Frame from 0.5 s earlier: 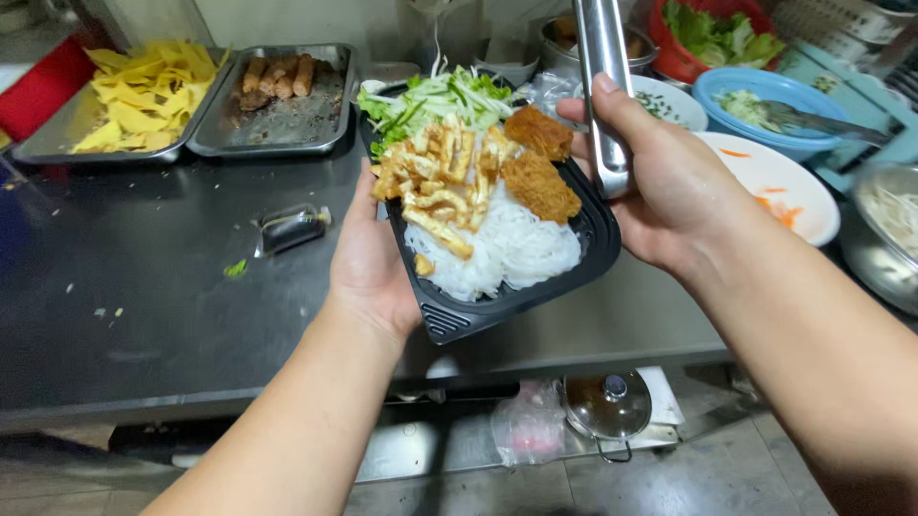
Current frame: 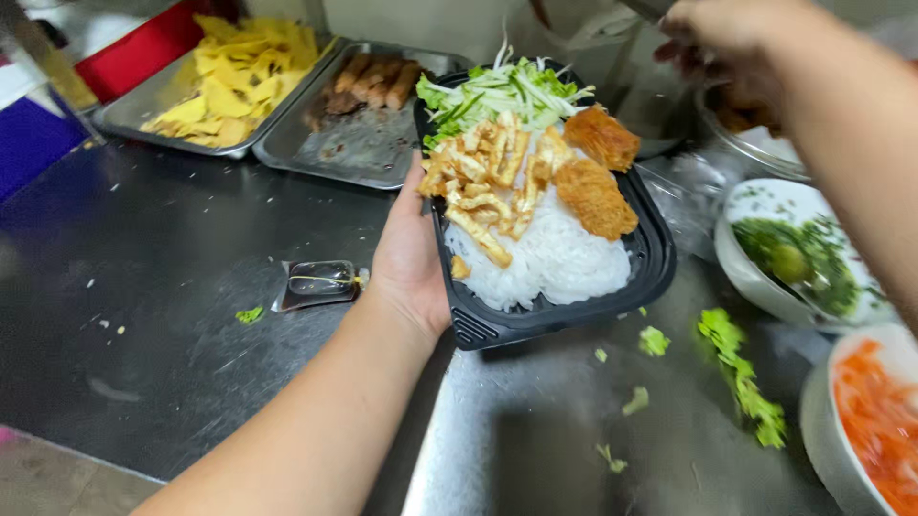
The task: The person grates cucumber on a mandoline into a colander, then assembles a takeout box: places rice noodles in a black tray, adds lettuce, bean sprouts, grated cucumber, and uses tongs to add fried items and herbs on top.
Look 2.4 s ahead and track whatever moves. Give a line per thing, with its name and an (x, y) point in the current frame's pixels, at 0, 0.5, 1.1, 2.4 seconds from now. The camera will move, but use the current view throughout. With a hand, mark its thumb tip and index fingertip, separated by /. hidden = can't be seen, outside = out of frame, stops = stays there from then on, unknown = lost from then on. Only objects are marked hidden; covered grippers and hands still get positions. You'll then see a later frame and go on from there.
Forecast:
black takeout tray with noodles and toppings: (542, 215) (544, 256) (639, 293) (699, 278)
metal tongs: (648, 10) (589, 18) (570, 27) (570, 27)
metal spoon: (818, 304) (818, 304) (803, 320) outside
left hand: (422, 148)/(516, 147) (438, 189)/(521, 193) (552, 194)/(646, 224) (628, 184)/(703, 224)
right hand: (645, 15)/(644, 44) (618, 13)/(630, 37) (802, 345)/(850, 343) outside

